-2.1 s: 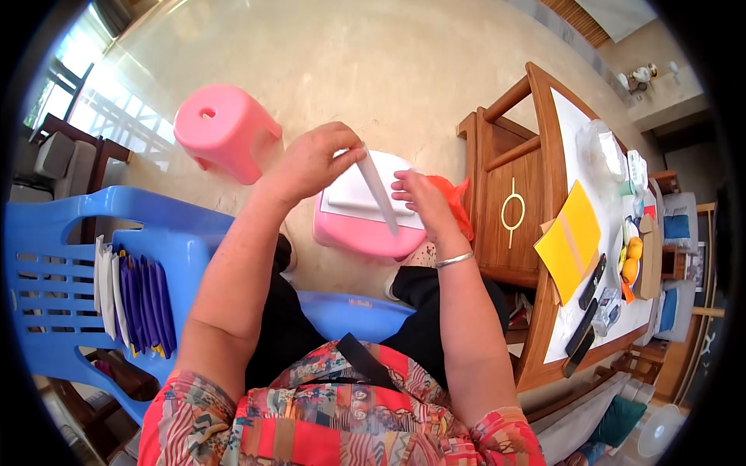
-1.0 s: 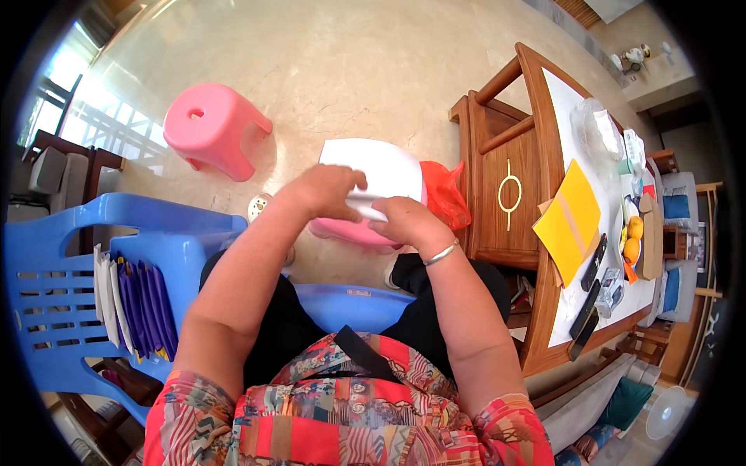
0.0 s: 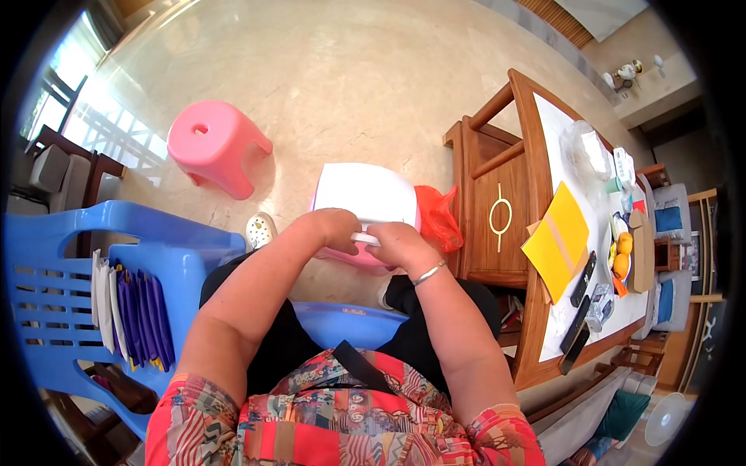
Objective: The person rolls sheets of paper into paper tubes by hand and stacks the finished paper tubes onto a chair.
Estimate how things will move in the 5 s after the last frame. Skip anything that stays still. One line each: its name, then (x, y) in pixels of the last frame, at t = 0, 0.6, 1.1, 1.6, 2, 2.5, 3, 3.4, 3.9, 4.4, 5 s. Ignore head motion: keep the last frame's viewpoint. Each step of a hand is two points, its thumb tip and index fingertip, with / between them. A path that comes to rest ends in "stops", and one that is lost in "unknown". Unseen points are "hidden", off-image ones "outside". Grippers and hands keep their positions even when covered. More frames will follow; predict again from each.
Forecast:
rolled white paper tube: (366, 239) (401, 170) (408, 193) (407, 195) (422, 197) (407, 197) (397, 200) (386, 199) (358, 158) (433, 194) (436, 191)
left hand: (352, 254)/(351, 241) (397, 205)/(386, 206) (398, 224)/(394, 209) (401, 224)/(400, 203) (379, 201)/(380, 180) (384, 188)/(401, 170) (386, 191)/(388, 178) (375, 187)/(371, 183) (301, 117)/(302, 122) (364, 184)/(364, 190) (370, 195)/(368, 200)
right hand: (369, 249)/(371, 239) (397, 183)/(398, 162) (384, 192)/(380, 187) (370, 202)/(373, 197) (393, 191)/(395, 190) (374, 203)/(377, 197) (368, 209)/(367, 195) (365, 214)/(364, 203) (392, 202)/(398, 199) (422, 175)/(426, 160) (432, 170)/(438, 161)

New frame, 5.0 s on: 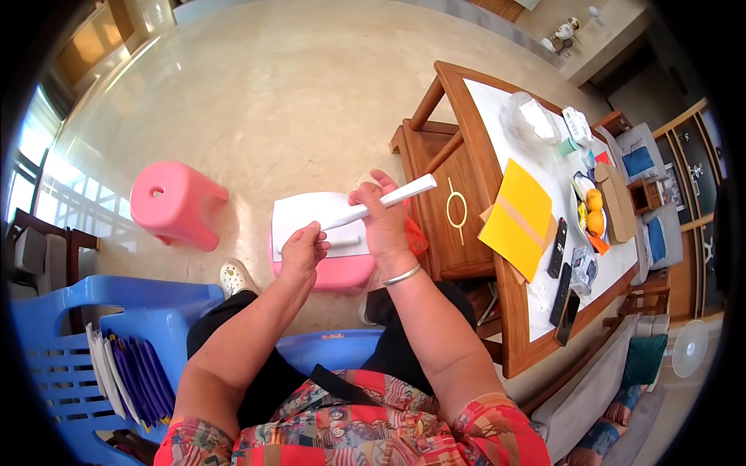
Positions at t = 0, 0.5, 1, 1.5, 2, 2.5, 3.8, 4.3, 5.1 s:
rolled white paper tube: (375, 204) (377, 203) (374, 204) (366, 220) (368, 219) (364, 217) (364, 206) (372, 211) (356, 216)
left hand: (316, 223)/(316, 228) (316, 222)/(318, 228) (323, 229)/(324, 235) (328, 235)/(328, 242) (330, 237)/(329, 243) (333, 237)/(332, 244) (331, 235)/(333, 239) (333, 240)/(334, 244) (320, 228)/(323, 216)
right hand: (361, 187)/(369, 176) (383, 174)/(378, 174) (344, 195)/(349, 184) (337, 207)/(339, 205) (350, 197)/(356, 194) (331, 211)/(335, 207) (321, 219)/(328, 205) (337, 202)/(345, 197) (326, 215)/(326, 210)

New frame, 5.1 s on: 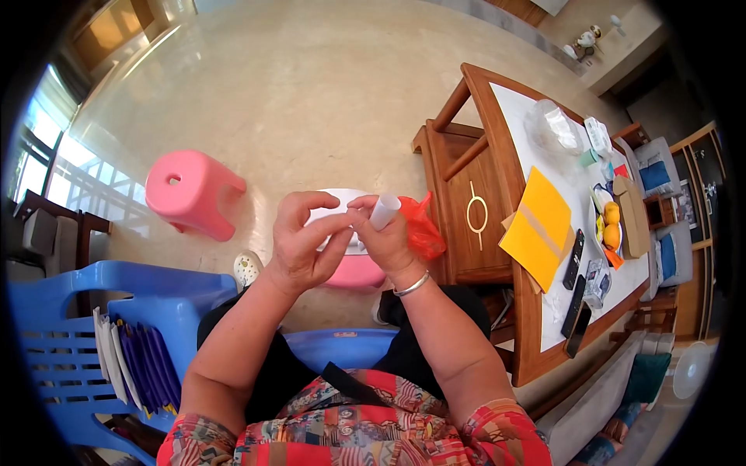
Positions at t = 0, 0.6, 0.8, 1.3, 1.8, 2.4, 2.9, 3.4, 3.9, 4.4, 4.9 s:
rolled white paper tube: (380, 217) (369, 224) (361, 227) (350, 226) (315, 159) (328, 170) (335, 162) (343, 168) (343, 170) (328, 167) (114, 267)
left hand: (345, 227)/(350, 215) (355, 230)/(365, 212) (354, 233)/(353, 220) (336, 218)/(334, 216) (237, 161)/(243, 167) (251, 162)/(256, 167) (267, 168)/(267, 158) (273, 172)/(271, 168) (270, 168)/(275, 177) (253, 162)/(265, 171) (96, 319)/(102, 314)
right hand: (350, 213)/(350, 208) (343, 227)/(342, 217) (336, 232)/(339, 220) (336, 228)/(342, 205) (407, 181)/(411, 173) (395, 187)/(398, 176) (409, 179)/(410, 171) (417, 177)/(417, 175) (416, 178)/(418, 174) (413, 181)/(418, 170) (397, 187)/(395, 181)

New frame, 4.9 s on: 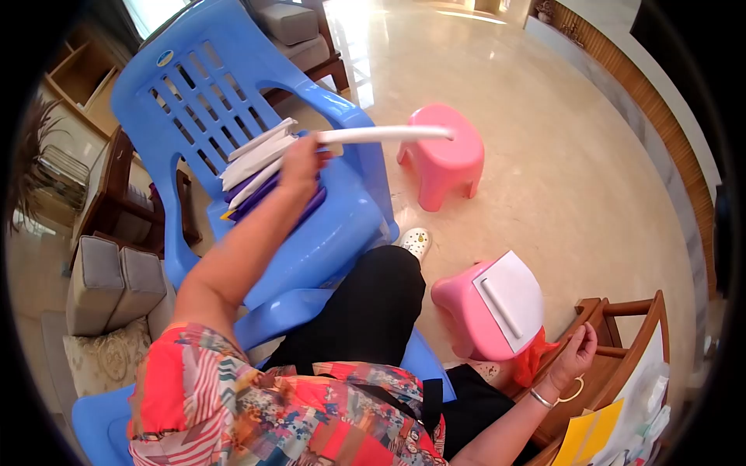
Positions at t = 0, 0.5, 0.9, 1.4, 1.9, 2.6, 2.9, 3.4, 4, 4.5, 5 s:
rolled white paper tube: (382, 134) (254, 146) (272, 139) (269, 151) stops
white rolling rod: (501, 306) (501, 306) (501, 306) (501, 306) (525, 299) (533, 237) (529, 234) (537, 236) stops
left hand: (314, 133)/(321, 137) (214, 167)/(219, 173) (249, 149)/(249, 146) (505, 301)/(512, 293) (514, 298)/(520, 289) (525, 251)/(525, 246) (522, 247)/(520, 239) stops
right hand: (582, 329)/(584, 324) (551, 322)/(551, 318) (553, 317)/(555, 315) (552, 335)/(552, 337) (536, 331)/(536, 333) outside outside outside (511, 320)/(517, 318) (486, 328)/(498, 318) (478, 330)/(498, 315)

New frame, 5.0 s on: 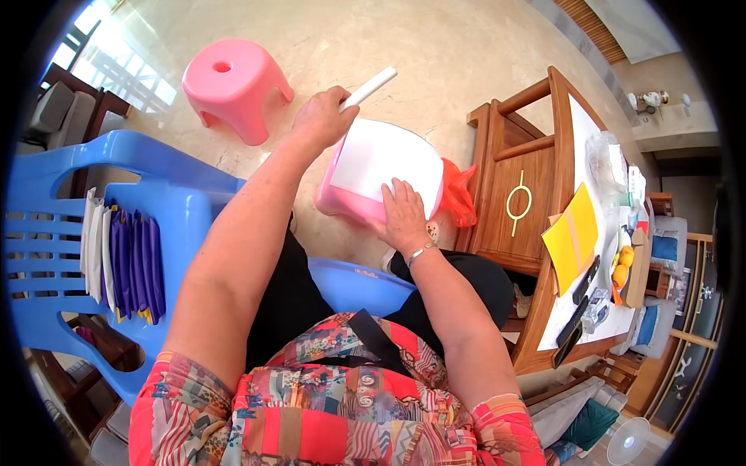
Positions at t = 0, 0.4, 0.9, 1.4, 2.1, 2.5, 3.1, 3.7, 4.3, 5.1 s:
white rolling rod: (365, 91) (369, 106) (394, 154) (381, 169) (369, 176) (371, 174) (383, 182) (383, 182) (381, 175) hidden
left hand: (353, 110)/(345, 102) (360, 123)/(351, 116) (375, 158)/(376, 147) (366, 171)/(368, 162) (341, 153)/(352, 147) (345, 161)/(350, 148) (353, 173)/(359, 170) (351, 172)/(357, 170) (350, 166)/(347, 166) (348, 161)/(349, 157)
right hand: (376, 216)/(384, 189) (374, 221)/(375, 207) (399, 185)/(398, 186) (384, 200)/(383, 198) (392, 183)/(393, 182) (394, 181)/(397, 177) (411, 203)/(412, 184) (407, 197)/(412, 183) (406, 182)/(410, 180) (409, 186)/(410, 185)

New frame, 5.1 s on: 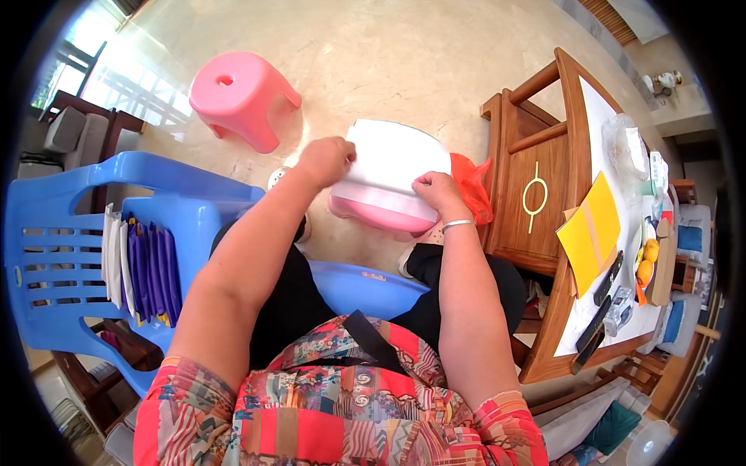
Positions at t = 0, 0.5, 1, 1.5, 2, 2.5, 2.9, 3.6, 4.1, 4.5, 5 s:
white paper sheet: (389, 167) (394, 168) (391, 163) (392, 164) (390, 162) (390, 160) (391, 160) (391, 158) (386, 173) (393, 169) (397, 150)
left hand: (348, 164)/(349, 160) (355, 178)/(363, 172) (356, 176)/(362, 173) (354, 182)/(359, 175) (354, 171)/(360, 171) (355, 174)/(359, 168) (354, 177)/(357, 170) (352, 166)/(360, 161) (357, 131)/(350, 127) (366, 102)/(365, 117) (383, 123)/(372, 134)
right hand: (415, 186)/(416, 185) (417, 184)/(422, 185) (395, 191)/(396, 183) (402, 195)/(401, 189) (402, 190)/(405, 182) (404, 191)/(405, 181) (405, 191)/(406, 183) (402, 187)/(404, 173) (407, 176)/(408, 175) (410, 177)/(414, 171) (401, 169)/(410, 161)

